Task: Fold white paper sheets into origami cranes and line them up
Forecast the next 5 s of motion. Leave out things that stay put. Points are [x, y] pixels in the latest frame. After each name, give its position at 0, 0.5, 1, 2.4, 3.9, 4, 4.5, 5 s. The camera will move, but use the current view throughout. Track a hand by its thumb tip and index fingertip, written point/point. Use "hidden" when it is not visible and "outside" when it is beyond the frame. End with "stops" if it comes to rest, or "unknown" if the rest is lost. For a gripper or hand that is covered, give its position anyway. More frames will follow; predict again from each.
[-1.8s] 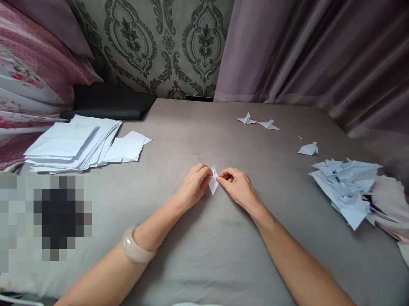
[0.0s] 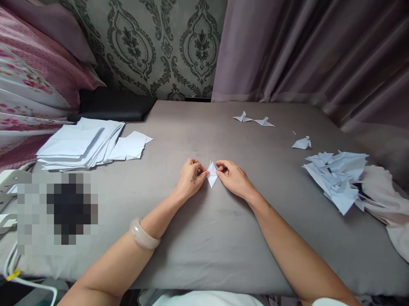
white origami crane: [212, 174] [215, 172] [210, 165] [210, 171] stops
left hand: [208, 172]/[206, 174] [215, 171]/[209, 168] [211, 167]/[212, 165] [206, 172]/[206, 177] [207, 174]/[204, 175] [206, 173]/[205, 172] [204, 182]/[208, 181] [200, 187]/[207, 185]
right hand: [219, 172]/[215, 165] [216, 173]/[213, 167] [214, 169]/[216, 165] [215, 173]/[214, 177] [214, 174]/[217, 178] [214, 174]/[217, 177] [218, 179]/[209, 173] [225, 187]/[212, 177]

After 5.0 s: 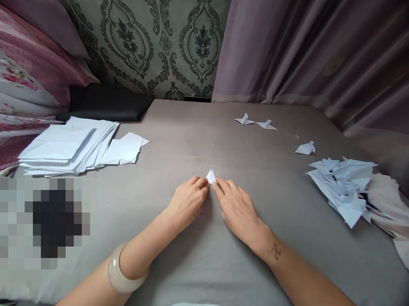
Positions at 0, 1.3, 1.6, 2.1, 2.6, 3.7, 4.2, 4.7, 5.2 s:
white origami crane: [211, 177] [209, 186] [209, 185] [210, 184] [211, 180] stops
left hand: [200, 195]/[207, 193] [197, 187]/[202, 186] [207, 188]/[208, 183] [207, 187]/[209, 184] [205, 178]/[209, 178] [211, 180]/[213, 179] stops
right hand: [226, 197]/[213, 184] [220, 190]/[210, 189] [215, 190]/[212, 192] [215, 190]/[212, 186] [216, 181]/[214, 181] [222, 181]/[220, 176] [220, 180]/[215, 178] [214, 177]/[215, 181] [215, 179]/[217, 182]

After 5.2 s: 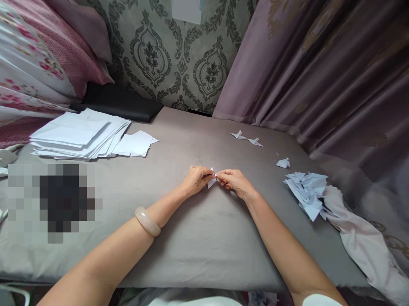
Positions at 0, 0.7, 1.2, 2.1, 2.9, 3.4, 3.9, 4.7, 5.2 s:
white origami crane: [212, 178] [215, 176] [213, 175] [204, 169] [208, 167] [207, 174] stops
left hand: [215, 176]/[215, 178] [215, 177]/[218, 179] [212, 174]/[216, 176] [206, 172]/[199, 162] [207, 177]/[209, 178] [205, 175]/[205, 167] [206, 176]/[209, 175] [210, 177]/[209, 178] [211, 175]/[209, 179]
right hand: [217, 176]/[217, 179] [219, 179]/[222, 180] [222, 176]/[225, 179] [220, 178]/[221, 181] [211, 178]/[211, 173] [214, 174]/[210, 175] [215, 176]/[211, 176] [210, 175]/[211, 179] [213, 172]/[216, 177]

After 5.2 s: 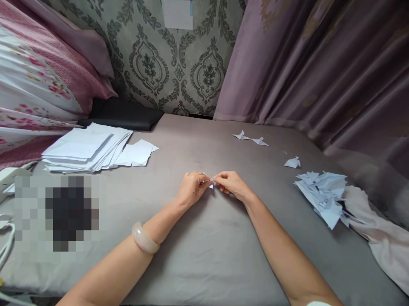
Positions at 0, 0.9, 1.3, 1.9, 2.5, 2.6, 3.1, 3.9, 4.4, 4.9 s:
white origami crane: [210, 182] [201, 174] [201, 174] [204, 174] [202, 163] [203, 152] [217, 135] [226, 133] stops
left hand: [211, 181]/[210, 185] [200, 174]/[198, 178] [200, 178]/[200, 179] [199, 176]/[199, 179] [199, 162]/[198, 167] [200, 152]/[199, 156] [217, 135]/[214, 137] [226, 133]/[224, 135] [226, 133]/[222, 134] [228, 129]/[221, 132]
right hand: [213, 178]/[217, 183] [207, 182]/[203, 183] [207, 182]/[203, 180] [210, 177]/[205, 164] [222, 172]/[221, 161] [224, 172]/[221, 162] [229, 168]/[229, 161] [228, 171]/[226, 162] stops

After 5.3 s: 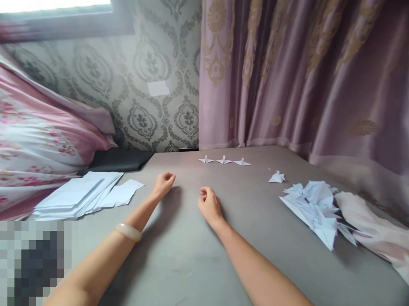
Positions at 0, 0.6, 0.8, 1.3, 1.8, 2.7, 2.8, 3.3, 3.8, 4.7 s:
small white paper sheet: [118, 196] [118, 196] [113, 193] [118, 189] [107, 175] [180, 206] [183, 208] [194, 214] [195, 211] [198, 212]
left hand: [175, 176]/[176, 179] [155, 190]/[156, 185] [142, 190]/[130, 187] [122, 187]/[120, 192] [109, 169]/[112, 172] [171, 196]/[171, 193] [171, 195]/[170, 192] [188, 228]/[189, 225] [187, 211]/[179, 218] [193, 220]/[198, 216]
right hand: [205, 199]/[200, 190] [196, 202]/[191, 200] [195, 202]/[192, 200] [195, 202]/[192, 200] [193, 201]/[191, 199] [196, 207]/[193, 203] [199, 211]/[195, 207] [203, 232]/[204, 222] [207, 212]/[212, 220] [213, 216]/[205, 211]

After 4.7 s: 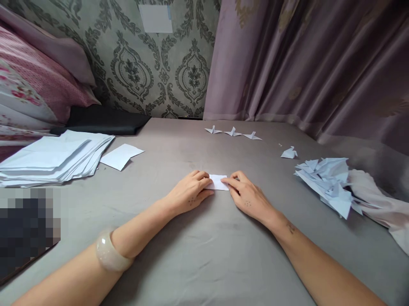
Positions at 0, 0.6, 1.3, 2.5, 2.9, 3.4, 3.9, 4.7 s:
left hand: [211, 190]/[215, 187] [209, 175]/[205, 170] [208, 189]/[209, 190] [213, 195]/[214, 191] [215, 193]/[214, 191] [207, 184]/[212, 186] [210, 187]/[207, 191] [207, 183]/[204, 189]
right hand: [232, 186]/[222, 182] [240, 184]/[232, 167] [222, 188]/[220, 192] [221, 190]/[211, 184] [222, 194]/[215, 179] [219, 187]/[215, 182] [221, 188]/[219, 193] [221, 186]/[225, 194]

